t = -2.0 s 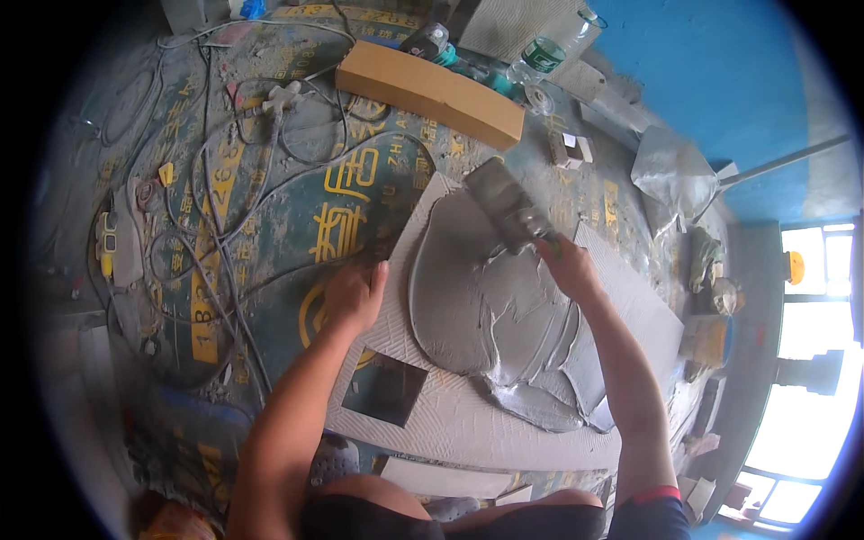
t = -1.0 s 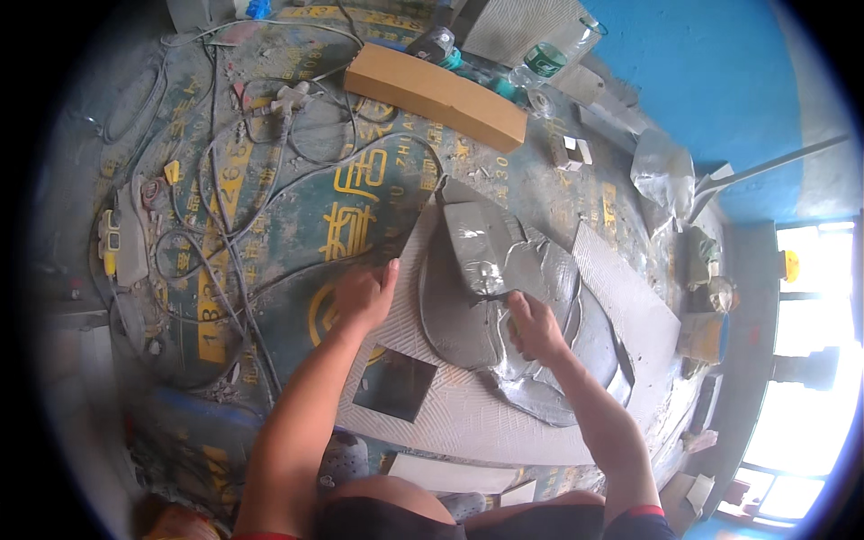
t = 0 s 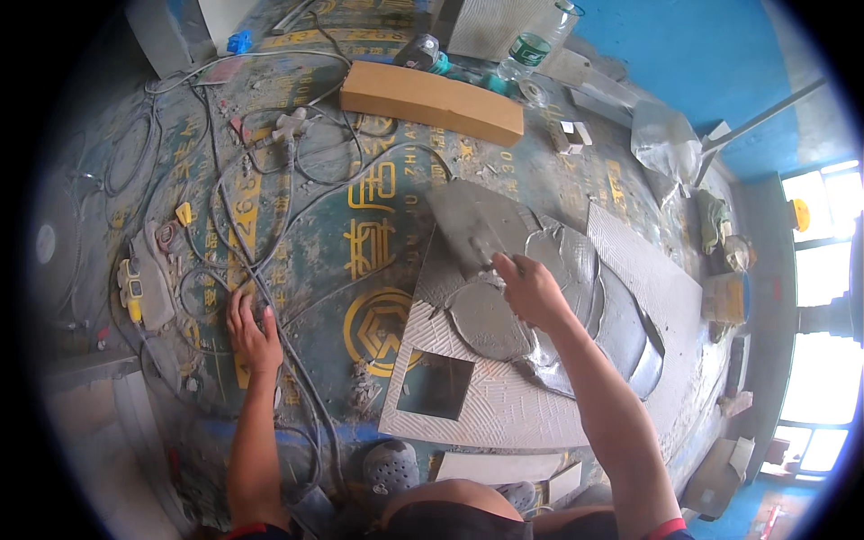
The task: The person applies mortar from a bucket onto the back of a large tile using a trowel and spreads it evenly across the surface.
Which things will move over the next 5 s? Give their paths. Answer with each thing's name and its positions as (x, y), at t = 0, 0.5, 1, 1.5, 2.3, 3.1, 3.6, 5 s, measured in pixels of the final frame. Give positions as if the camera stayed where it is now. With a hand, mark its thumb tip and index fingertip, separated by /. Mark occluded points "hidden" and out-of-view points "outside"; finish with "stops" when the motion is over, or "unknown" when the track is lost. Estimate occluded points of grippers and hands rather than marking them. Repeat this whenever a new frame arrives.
steel trowel with green handle: (473, 232) (459, 308) (410, 217) (480, 341) (483, 368) (470, 375) (455, 214) (478, 338)
right hand: (497, 258)/(504, 280) (517, 335)/(523, 331) (447, 244)/(470, 240) (531, 368)/(541, 366) (523, 410)/(537, 398) (526, 410)/(534, 391) (500, 244)/(518, 232) (536, 370)/(541, 362)

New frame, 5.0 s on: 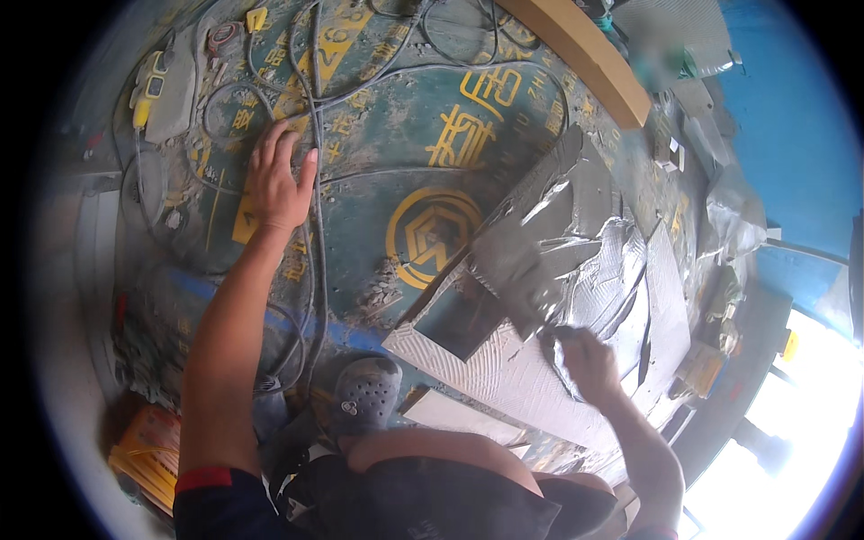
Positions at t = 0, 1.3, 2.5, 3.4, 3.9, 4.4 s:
steel trowel with green handle: (520, 286) (475, 327) (534, 363) (522, 364) (472, 404) (459, 389)
left hand: (311, 151)/(295, 133) (312, 150)/(295, 131) (297, 147)/(281, 126) (380, 466)/(383, 464) outside/(360, 521) outside/(490, 535)
right hand: (564, 345)/(568, 338) (516, 391)/(531, 376) (564, 403)/(564, 405) (553, 390)/(552, 382) (495, 439)/(503, 430) (477, 434)/(491, 424)

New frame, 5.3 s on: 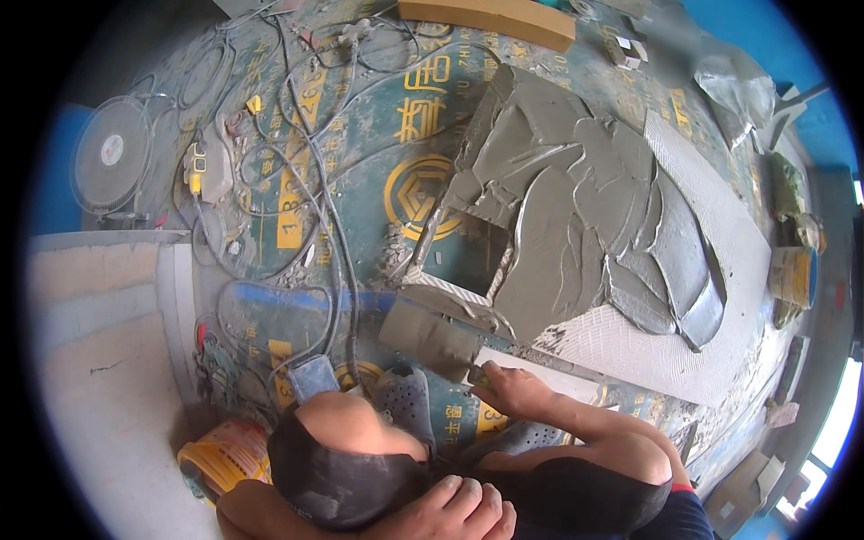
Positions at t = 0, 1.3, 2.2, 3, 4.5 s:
steel trowel with green handle: (436, 344) (432, 262) (408, 334) (545, 288) (614, 257)
left hand: outside/(505, 510) outside/(494, 536) outside outside outside/(525, 538)
right hand: (475, 391)/(492, 378) (475, 283)/(497, 267) (446, 374)/(464, 359) (597, 319)/(612, 312) (631, 307)/(639, 317)

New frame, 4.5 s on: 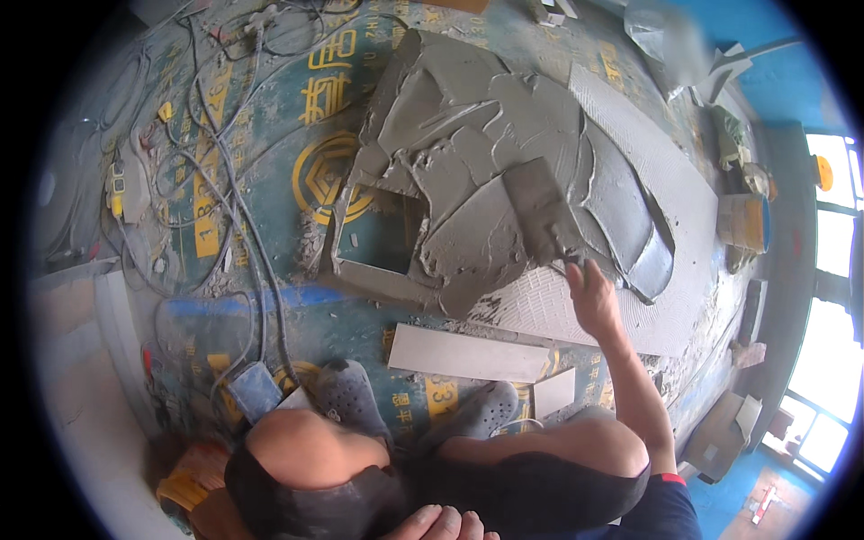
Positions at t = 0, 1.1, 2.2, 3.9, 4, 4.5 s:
steel trowel with green handle: (545, 216) (552, 271) (473, 364) (574, 146) (549, 156) (680, 241)
left hand: outside/(486, 536) outside/(486, 529) outside/(482, 535) (451, 539)/(471, 488) (445, 537)/(464, 485) (445, 539)/(458, 487)
right hand: (570, 267)/(581, 276) (593, 301)/(597, 309) (515, 400)/(532, 392) (575, 173)/(553, 192) (561, 194)/(557, 208) (676, 246)/(664, 257)

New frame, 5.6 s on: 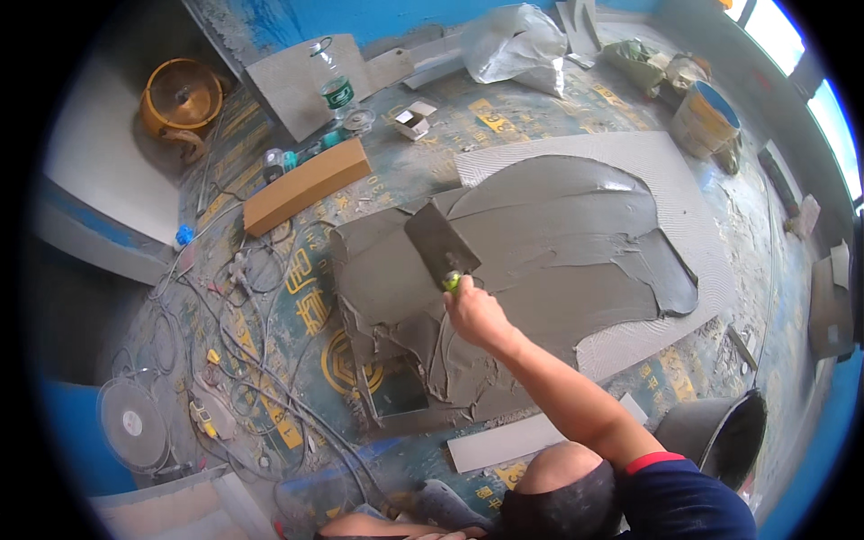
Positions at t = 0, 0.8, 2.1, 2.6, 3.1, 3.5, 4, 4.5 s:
steel trowel with green handle: (444, 250) (552, 268) (489, 160) (543, 134) (496, 182) (509, 229) (529, 184) (704, 263)
right hand: (447, 296)/(465, 293) (595, 287)/(607, 280) (512, 166)/(522, 180) (562, 147)/(571, 153) (517, 192)/(525, 212) (536, 255)/(543, 270) (538, 216)/(551, 212) (692, 270)/(693, 278)

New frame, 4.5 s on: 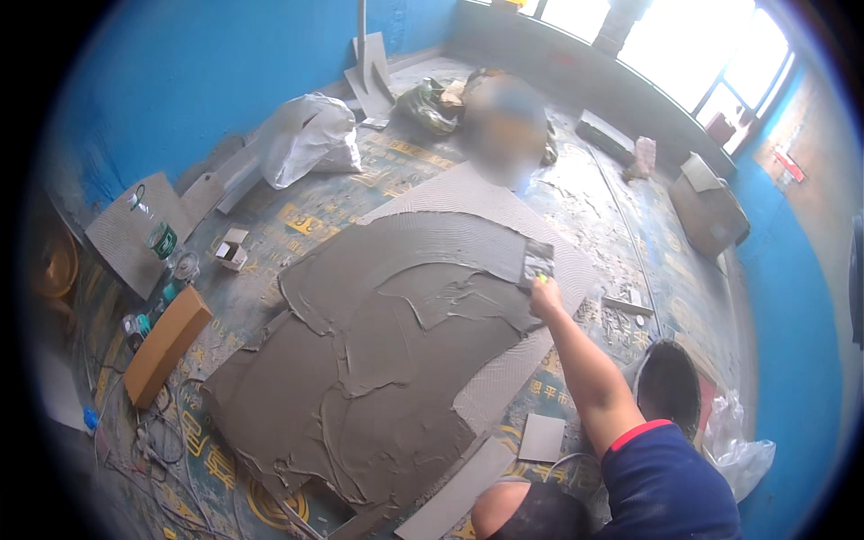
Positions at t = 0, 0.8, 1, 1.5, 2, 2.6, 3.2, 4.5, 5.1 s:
steel trowel with green handle: (539, 265) (305, 456) (380, 374) (571, 324) (482, 375) (479, 404) (522, 333) (404, 491) (508, 307)
right hand: (529, 277)/(535, 282) (346, 474)/(347, 453) (409, 413)/(416, 392) (565, 345)/(575, 345) (513, 413)/(510, 410) (518, 440)/(524, 423) (544, 377)/(542, 385) (473, 507)/(478, 493) (530, 338)/(540, 341)

